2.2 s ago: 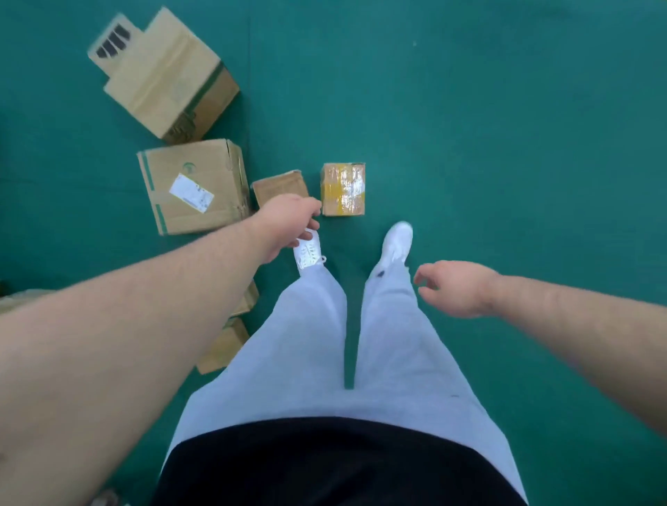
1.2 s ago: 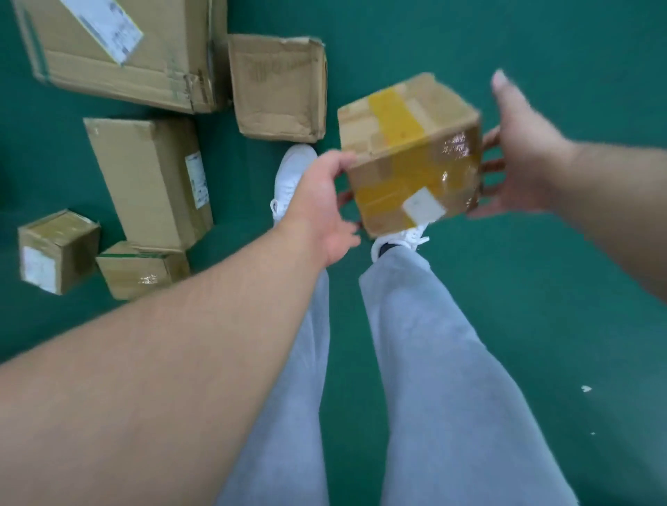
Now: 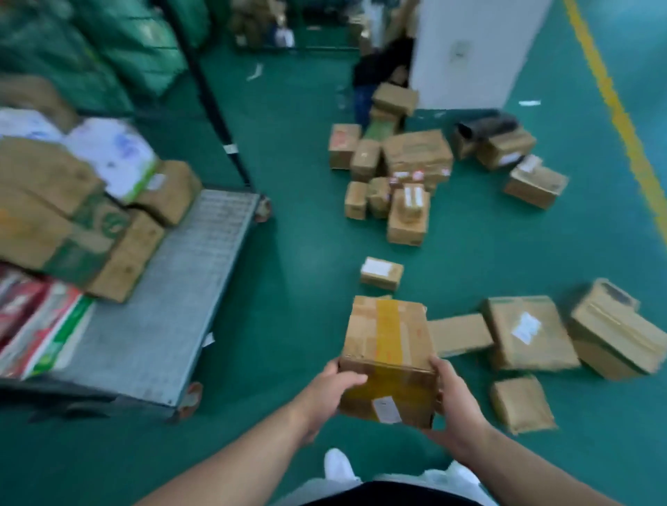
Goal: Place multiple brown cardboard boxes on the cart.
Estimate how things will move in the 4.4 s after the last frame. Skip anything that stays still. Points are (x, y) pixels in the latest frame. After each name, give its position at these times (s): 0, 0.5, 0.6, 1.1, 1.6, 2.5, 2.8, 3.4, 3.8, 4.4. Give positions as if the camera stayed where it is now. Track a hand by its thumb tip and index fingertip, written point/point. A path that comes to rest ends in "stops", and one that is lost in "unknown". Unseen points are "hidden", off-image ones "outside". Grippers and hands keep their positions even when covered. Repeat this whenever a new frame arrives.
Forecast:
small cardboard box with yellow tape: (388, 360) (248, 255) (225, 240) (155, 189) (117, 126) (49, 133) (51, 134) (59, 137) stops
left hand: (363, 378)/(363, 366) (223, 275)/(225, 274) (202, 255)/(203, 256) (139, 200)/(138, 204) (103, 139)/(105, 149) (51, 119)/(55, 125) (58, 120)/(62, 124) (135, 135)/(139, 136) (220, 141)/(221, 144) (348, 210)/(347, 216)
right hand: (427, 356)/(419, 372) (275, 233)/(284, 250) (250, 218)/(260, 233) (171, 163)/(187, 178) (122, 99)/(144, 119) (64, 115)/(72, 124) (68, 122)/(81, 122) (174, 151)/(173, 153) (242, 159)/(237, 158) (360, 246)/(357, 244)

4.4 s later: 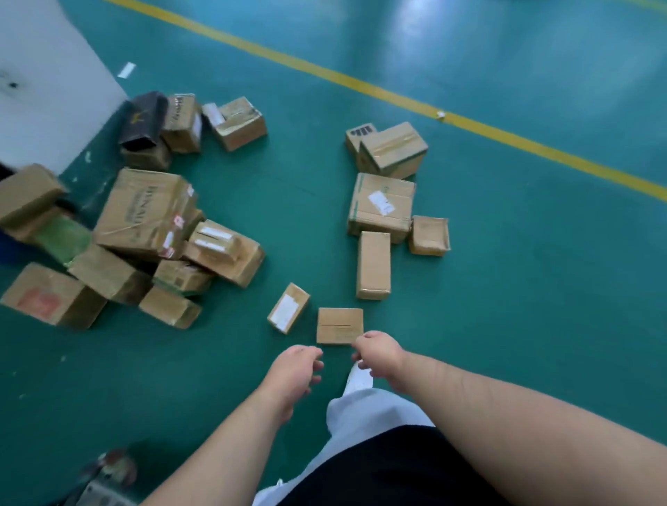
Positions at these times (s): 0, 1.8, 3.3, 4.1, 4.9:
long cardboard box with white label: (374, 265) (376, 265) outside outside hidden
left hand: (318, 351)/(323, 355) (380, 277)/(376, 278) outside outside unknown
right hand: (361, 344)/(354, 347) (387, 285)/(386, 285) outside outside unknown

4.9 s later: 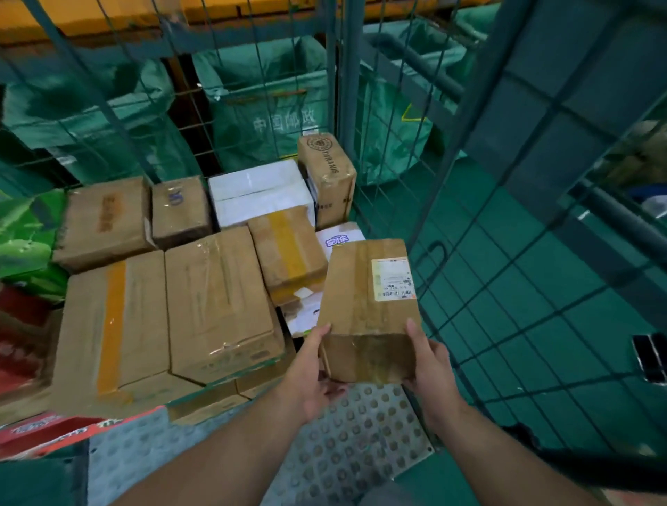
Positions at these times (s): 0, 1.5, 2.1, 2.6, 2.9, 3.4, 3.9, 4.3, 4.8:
long cardboard box with white label: (369, 310) (351, 251) stops
left hand: (332, 321)/(342, 347) (364, 402)/(371, 418) outside unknown
right hand: (412, 316)/(413, 334) (392, 424)/(376, 435) outside unknown

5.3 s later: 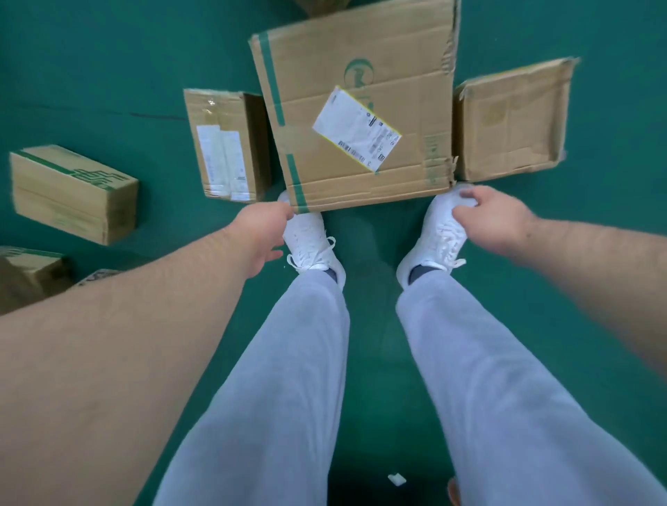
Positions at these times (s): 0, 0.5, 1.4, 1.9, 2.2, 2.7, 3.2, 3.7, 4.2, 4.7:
large cardboard box with green stripe and label: (360, 110) (365, 146) hidden outside outside outside outside outside outside outside
left hand: (284, 216)/(285, 214) (291, 250)/(279, 227) unknown
right hand: (463, 207)/(460, 189) (463, 183)/(478, 188) unknown

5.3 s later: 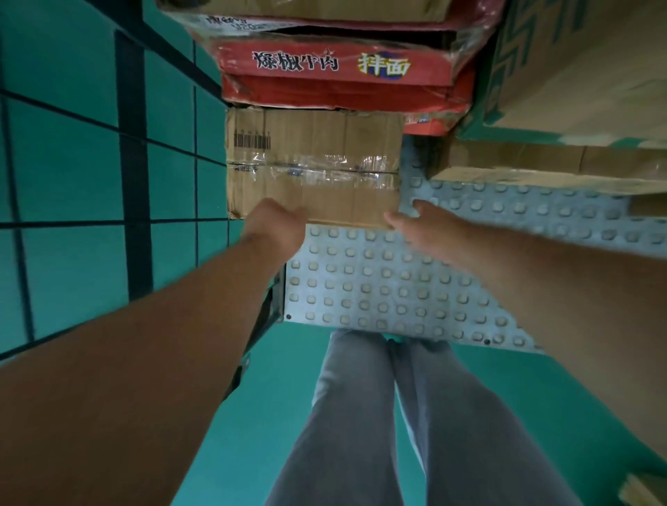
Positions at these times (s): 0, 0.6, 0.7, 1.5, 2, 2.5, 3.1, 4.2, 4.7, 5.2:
left hand: (301, 208)/(294, 225) (615, 462)/(583, 468) outside outside outside outside outside outside outside outside
right hand: (383, 209)/(407, 205) outside/(647, 477) outside outside outside outside outside outside outside outside

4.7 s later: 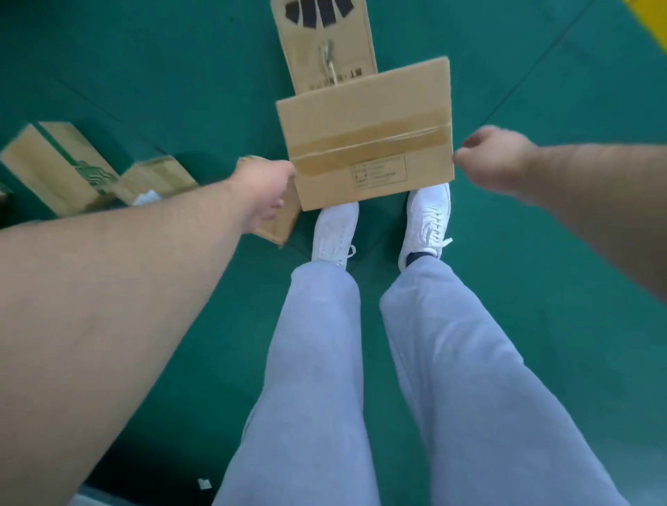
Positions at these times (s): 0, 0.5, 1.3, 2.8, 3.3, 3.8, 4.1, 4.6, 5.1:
China Post box with red fragile stickers: (367, 134) (375, 152) (139, 499) outside outside outside outside outside outside
left hand: (295, 173)/(295, 181) (305, 154)/(318, 168) unknown
right hand: (461, 150)/(469, 147) (445, 155)/(453, 143) unknown

